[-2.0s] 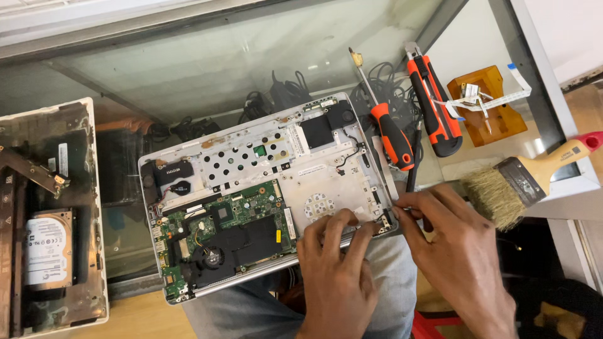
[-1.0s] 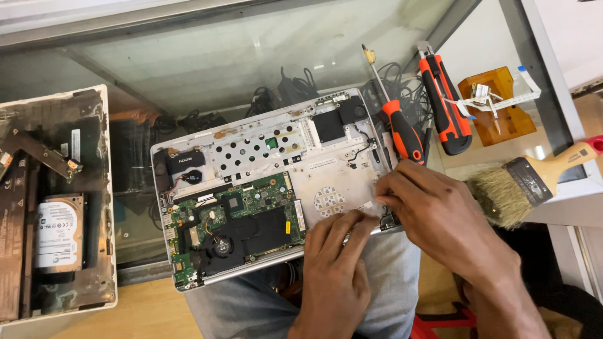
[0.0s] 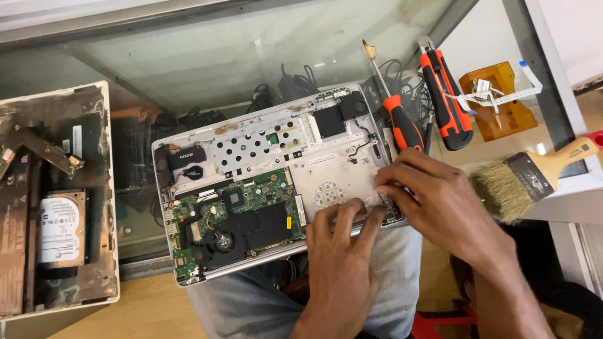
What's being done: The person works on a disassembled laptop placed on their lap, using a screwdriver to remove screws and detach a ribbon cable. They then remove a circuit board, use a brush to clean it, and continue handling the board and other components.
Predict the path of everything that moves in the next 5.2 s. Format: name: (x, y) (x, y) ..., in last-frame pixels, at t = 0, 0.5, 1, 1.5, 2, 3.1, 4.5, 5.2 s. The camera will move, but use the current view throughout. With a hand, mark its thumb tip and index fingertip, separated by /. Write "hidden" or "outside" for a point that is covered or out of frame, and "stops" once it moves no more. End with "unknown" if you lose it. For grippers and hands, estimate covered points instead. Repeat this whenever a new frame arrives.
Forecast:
thin black laptop wire: (381, 198) (385, 186) (381, 186) hidden hidden (381, 168) (363, 151) (383, 154)
left hand: (361, 266)/(384, 212) (363, 264)/(383, 213) (364, 270)/(384, 208) (382, 279)/(385, 200) (373, 265)/(382, 196) (380, 259)/(378, 187) (359, 229)/(353, 168) (400, 126)/(386, 139)
right hand: (386, 191)/(381, 188) (397, 184)/(401, 183) (385, 181)/(386, 181) (393, 170)/(389, 170) (383, 173)/(381, 172) (415, 178)/(401, 175) (364, 134)/(355, 130) (407, 184)/(393, 169)

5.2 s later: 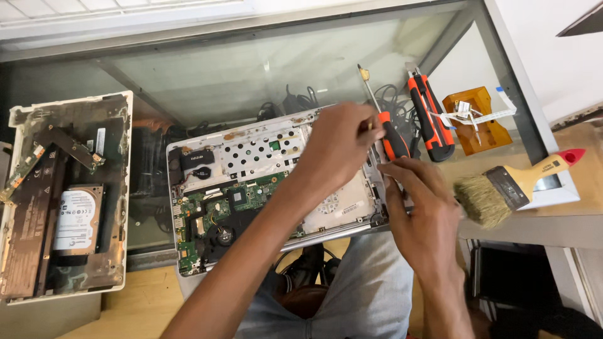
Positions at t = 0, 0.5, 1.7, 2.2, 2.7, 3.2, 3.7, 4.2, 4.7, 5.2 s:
thin black laptop wire: (374, 160) (360, 171) (356, 164) (352, 157) (355, 146) (357, 145) (348, 149) (345, 151) (340, 154) (340, 159)
left hand: (388, 136)/(377, 147) (328, 172)/(353, 166) (325, 164)/(349, 158) (325, 158)/(350, 151) (338, 148)/(356, 143) (337, 157)/(357, 146) (331, 152)/(348, 137) (318, 151)/(329, 159) (323, 157)/(335, 158) (328, 165)/(337, 166)
right hand: (395, 186)/(382, 173) (385, 177)/(358, 157) (371, 173)/(362, 149) (370, 176)/(360, 152) (371, 175)/(362, 153) (369, 176)/(364, 150) (369, 178)/(357, 157) (369, 175)/(362, 158) (372, 178)/(353, 161) (374, 180)/(352, 161)

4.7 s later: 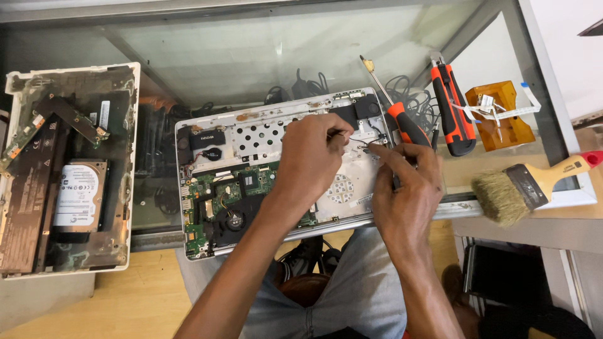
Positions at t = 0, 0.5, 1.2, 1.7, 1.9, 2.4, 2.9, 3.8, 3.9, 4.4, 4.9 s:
thin black laptop wire: (359, 141) (359, 147) (364, 144) (363, 145) (363, 144) (364, 146) (363, 149) (357, 157) (351, 153) (349, 141) (344, 141)
left hand: (340, 144)/(354, 145) (347, 153)/(356, 154) (351, 146)/(362, 152) (349, 143)/(363, 145) (349, 147)/(363, 151) (359, 146)/(366, 153) (359, 148)/(368, 153) (343, 173)/(348, 181) (329, 178)/(338, 169) (325, 149)/(333, 129) (314, 139)/(324, 138)
right hand: (392, 168)/(374, 149) (393, 171)/(372, 150) (389, 168)/(377, 152) (391, 171)/(373, 151) (391, 170)/(372, 150) (393, 169)/(374, 149) (391, 172)/(370, 148) (390, 167)/(370, 148) (391, 169)/(370, 151) (388, 170)/(363, 155) (389, 172)/(361, 155)

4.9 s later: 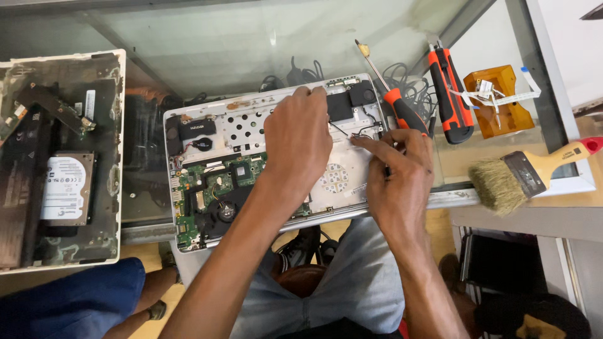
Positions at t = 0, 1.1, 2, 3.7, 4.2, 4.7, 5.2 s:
L-shaped circuit board: (51, 103) (51, 103) (51, 103) (51, 103) (51, 103) (57, 108) (31, 92)
left hand: (308, 127)/(318, 126) (386, 296)/(374, 278) (389, 302)/(386, 283) (186, 267)/(211, 244) (71, 137)/outside (105, 133)/(33, 92) (82, 127)/outside
right hand: (385, 160)/(356, 142) (377, 159)/(364, 148) (379, 161)/(364, 151) (389, 155)/(381, 141) (409, 154)/(404, 140) (403, 128)/(402, 137) (395, 167)/(385, 156)

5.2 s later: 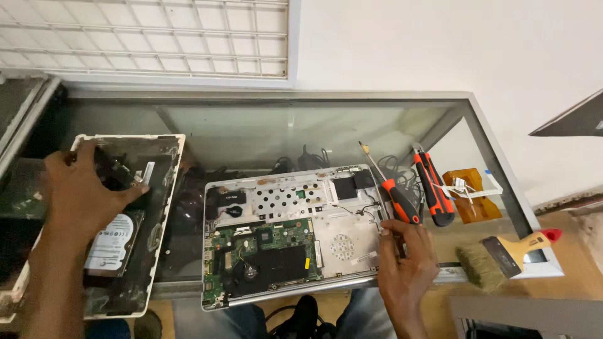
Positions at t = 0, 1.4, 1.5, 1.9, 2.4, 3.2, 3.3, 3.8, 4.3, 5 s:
L-shaped circuit board: (111, 168) outside outside (313, 328) outside outside outside outside outside outside
orange and black utility knife: (432, 186) (432, 186) (432, 186) (432, 186) (432, 186) (426, 172) (427, 202) (367, 332) (374, 227) (310, 231)
right hand: (392, 239)/(384, 229) outside outside/(348, 338) (329, 322)/(330, 309) (424, 165)/(437, 152) (423, 151)/(438, 137) (415, 182)/(424, 165) (323, 321)/(331, 310) (359, 236)/(356, 206) (398, 227)/(396, 205)

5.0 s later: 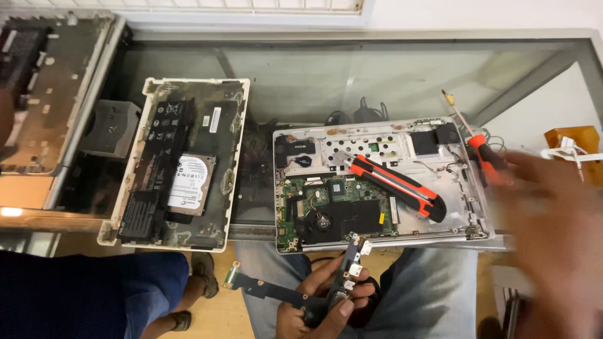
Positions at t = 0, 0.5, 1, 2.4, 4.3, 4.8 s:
L-shaped circuit board: (316, 301) (328, 296) (324, 296) (332, 293) (261, 293) (283, 301)
paintbrush with red-tipped wooden handle: outside outside (583, 234) hidden hidden (592, 202)
left hand: (348, 303)/(341, 263) (361, 294)/(356, 261) (355, 293)/(352, 261) (344, 293)/(368, 256) (287, 303)/(296, 270) (306, 305)/(307, 291)

